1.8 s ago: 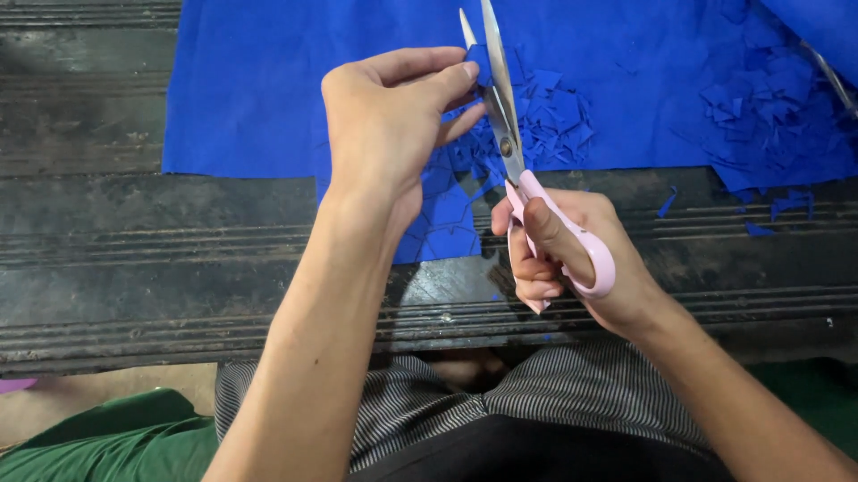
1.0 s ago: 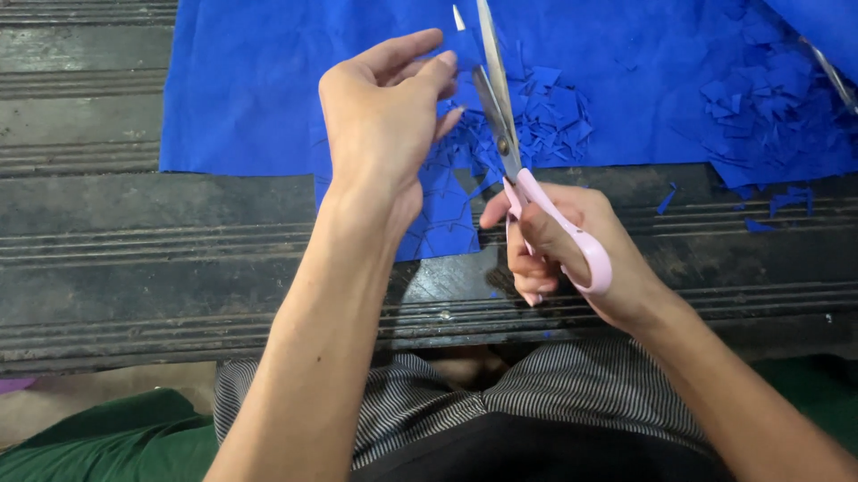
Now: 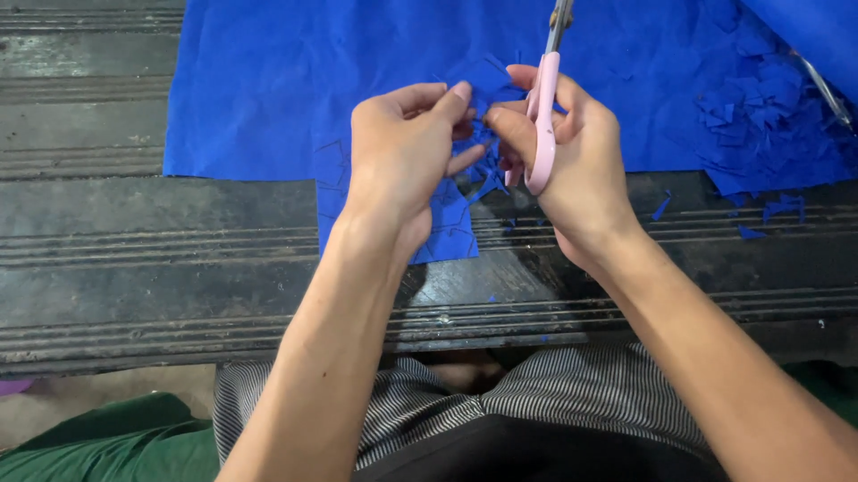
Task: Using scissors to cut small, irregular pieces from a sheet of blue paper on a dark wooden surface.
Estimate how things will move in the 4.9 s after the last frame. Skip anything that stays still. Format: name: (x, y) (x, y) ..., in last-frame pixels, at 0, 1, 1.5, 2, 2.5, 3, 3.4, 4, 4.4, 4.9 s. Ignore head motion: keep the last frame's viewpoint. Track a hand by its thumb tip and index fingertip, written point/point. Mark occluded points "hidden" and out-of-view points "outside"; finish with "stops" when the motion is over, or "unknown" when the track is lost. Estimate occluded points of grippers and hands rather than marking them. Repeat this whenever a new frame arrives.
pink-handled scissors: (552, 48) (571, 51) (568, 51) (528, 109) (512, 145) (511, 146) (517, 146) (516, 149) (516, 153) (543, 147)
small blue pentagon piece: (488, 84) (502, 99) (484, 91) (455, 49) (465, 50) (468, 57) (472, 57) (470, 53) (470, 56) (471, 137)
left hand: (466, 86)/(474, 100) (464, 101)/(429, 66) (481, 97)/(484, 109) (463, 56)/(456, 70) (475, 54)/(467, 79) (479, 66)/(456, 106) (482, 63)/(459, 105) (481, 62)/(478, 81) (478, 63)/(477, 79) (472, 139)/(462, 135)
right hand: (484, 109)/(503, 76) (507, 115)/(538, 76) (503, 113)/(528, 79) (496, 152)/(475, 159) (524, 179)/(476, 176) (523, 174)/(475, 182) (534, 181)/(482, 202) (531, 191)/(495, 208) (529, 197)/(495, 212) (524, 182)/(522, 215)

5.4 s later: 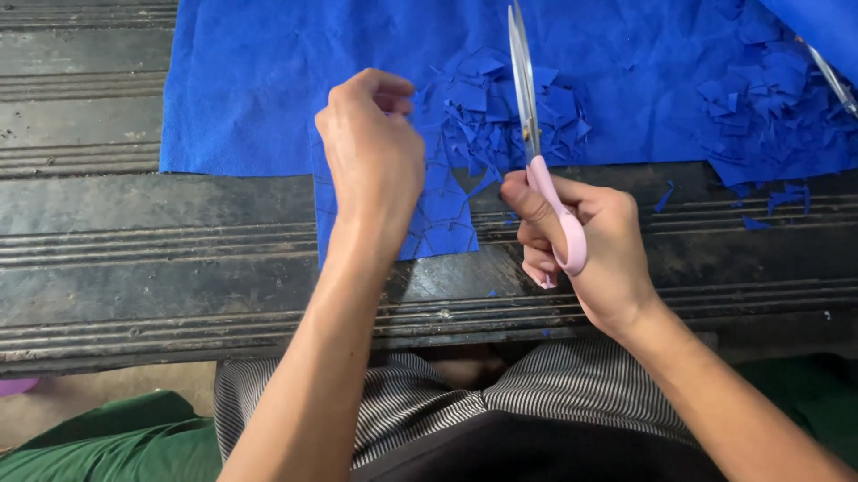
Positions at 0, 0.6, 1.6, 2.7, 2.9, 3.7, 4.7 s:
pink-handled scissors: (532, 147) (523, 132) (614, 46) (573, 66) (561, 90) (546, 108) (519, 199)
blue sheet with drawn pentagons: (426, 198) (417, 191) (478, 112) (461, 100) (463, 129) (449, 115) (383, 108)
left hand: (371, 131)/(415, 96) (389, 168)/(398, 153) (449, 102)/(364, 98) (478, 144)/(473, 148) (460, 154)/(454, 174) (441, 163)/(459, 141) (438, 161)/(445, 158)
right hand: (508, 187)/(500, 196) (487, 190)/(495, 161) (539, 104)/(572, 65) (516, 127)/(543, 83) (510, 154)/(537, 105) (511, 165)/(516, 141) (524, 223)/(498, 249)

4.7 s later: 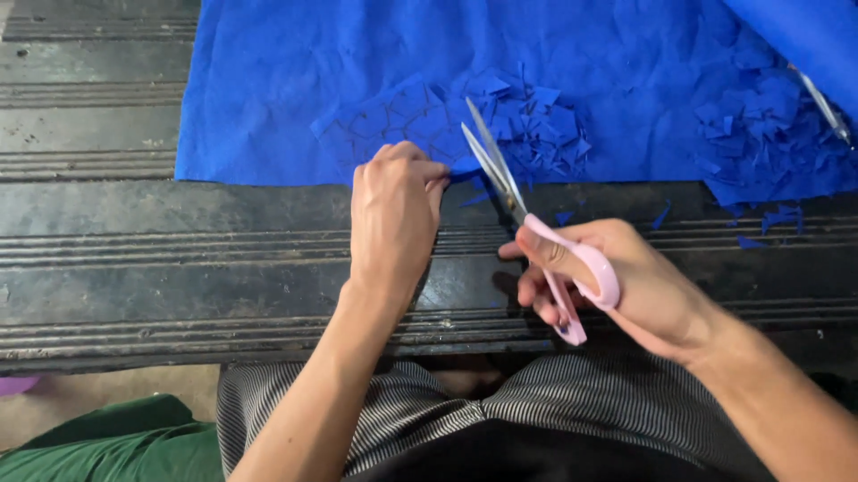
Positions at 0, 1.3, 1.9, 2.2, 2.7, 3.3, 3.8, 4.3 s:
pink-handled scissors: (520, 214) (524, 263) (545, 262) (546, 271) (511, 243) (503, 233) stops
left hand: (443, 176)/(450, 173) (439, 192)/(444, 184) (439, 188)/(444, 184) (439, 188)/(444, 187) (432, 191)/(442, 188) stops
right hand: (525, 237)/(499, 261) (527, 301)/(517, 317) (562, 294)/(534, 312) (573, 297)/(547, 326) (520, 274)/(505, 288) (503, 270)/(530, 293) (507, 267)/(566, 288) (513, 267)/(578, 284)

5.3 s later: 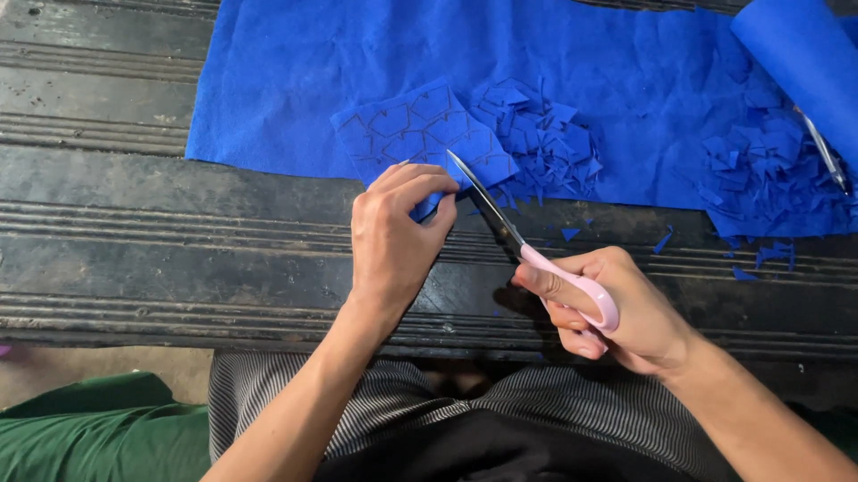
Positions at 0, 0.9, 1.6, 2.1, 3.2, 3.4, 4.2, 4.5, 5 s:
pink-handled scissors: (516, 240) (520, 234) (515, 225) (513, 221) (493, 224) (491, 226) (483, 215) (479, 211) (481, 206)
right hand: (522, 276)/(548, 312) (524, 271)/(559, 301) (520, 262)/(546, 290) (521, 256)/(516, 274) (504, 243)/(492, 280) (499, 246)/(487, 283) (491, 228)/(530, 295) (482, 229)/(475, 272) (482, 220)/(496, 270)

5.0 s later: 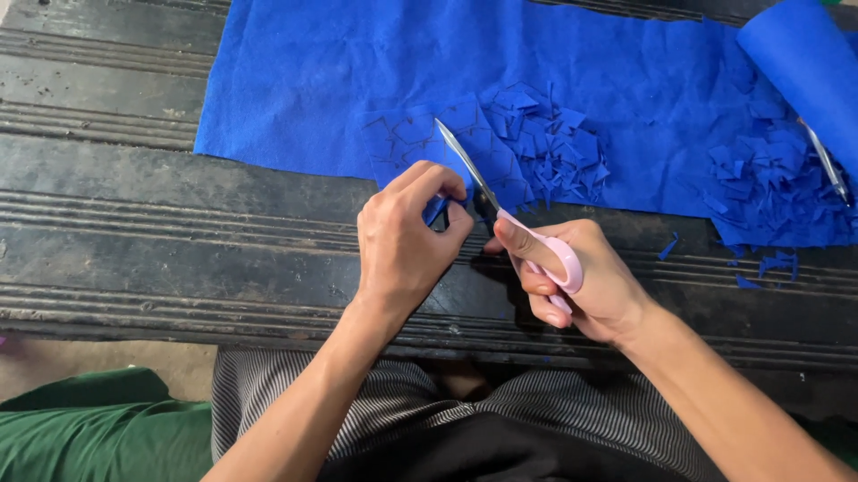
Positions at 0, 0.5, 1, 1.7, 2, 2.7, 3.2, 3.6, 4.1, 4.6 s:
pink-handled scissors: (493, 205) (493, 206) (486, 204) (470, 208) (464, 208) (474, 211) (484, 208) (484, 204) (481, 208) (494, 197)
blue sheet with drawn pentagons: (432, 146) (431, 147) (429, 149) (426, 147) (424, 144) (440, 161) (435, 167) (433, 164) (432, 166) (435, 172)
left hand: (454, 206)/(459, 202) (454, 206)/(460, 202) (457, 199)/(468, 194) (455, 180)/(472, 176) (454, 179)/(468, 175) (423, 175)/(445, 137) (437, 182)/(425, 155) (440, 188)/(429, 165) (438, 190)/(427, 164) (425, 194)/(425, 165)
right hand: (494, 219)/(506, 269) (487, 232)/(527, 284) (490, 215)/(490, 261) (463, 216)/(455, 261) (447, 221)/(451, 282) (460, 224)/(474, 282) (477, 217)/(472, 263) (475, 211)/(472, 260) (468, 215)/(475, 268) (480, 207)/(491, 251)

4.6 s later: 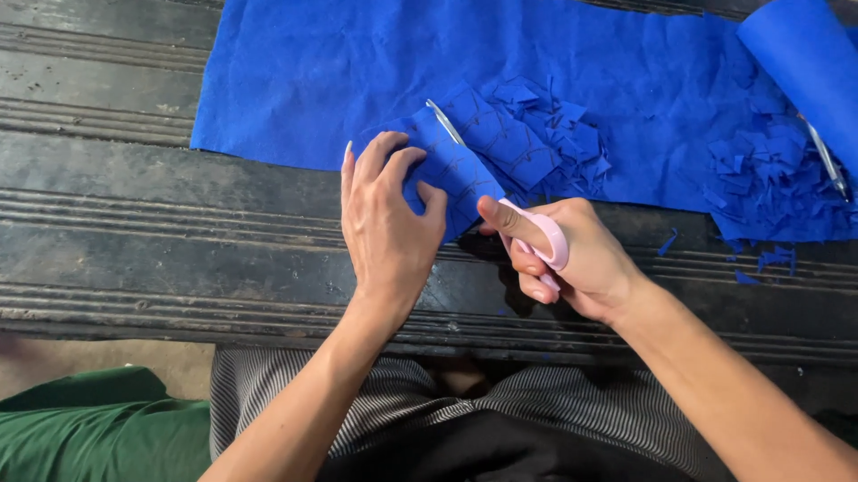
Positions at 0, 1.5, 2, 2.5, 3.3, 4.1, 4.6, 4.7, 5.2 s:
pink-handled scissors: (493, 191) (550, 173) (545, 173) (539, 179) stops
blue sheet with drawn pentagons: (434, 166) (473, 199) stops
narrow blue strip with drawn pentagons: (501, 137) (495, 108) (471, 104) (444, 101) (453, 82) (481, 87) stops
left hand: (423, 189)/(423, 159) (481, 99)/(450, 84) (481, 120)/(456, 105) (459, 118)/(454, 105) (485, 82)/(467, 90) (507, 92)/(492, 101) stops
right hand: (479, 202)/(491, 246) (520, 219)/(518, 219) (510, 222)/(519, 210) (512, 227)/(517, 214) (541, 226)/(496, 222) (548, 220)/(501, 221) (550, 218)/(506, 227) (551, 220)/(508, 228) (546, 224)/(513, 235)

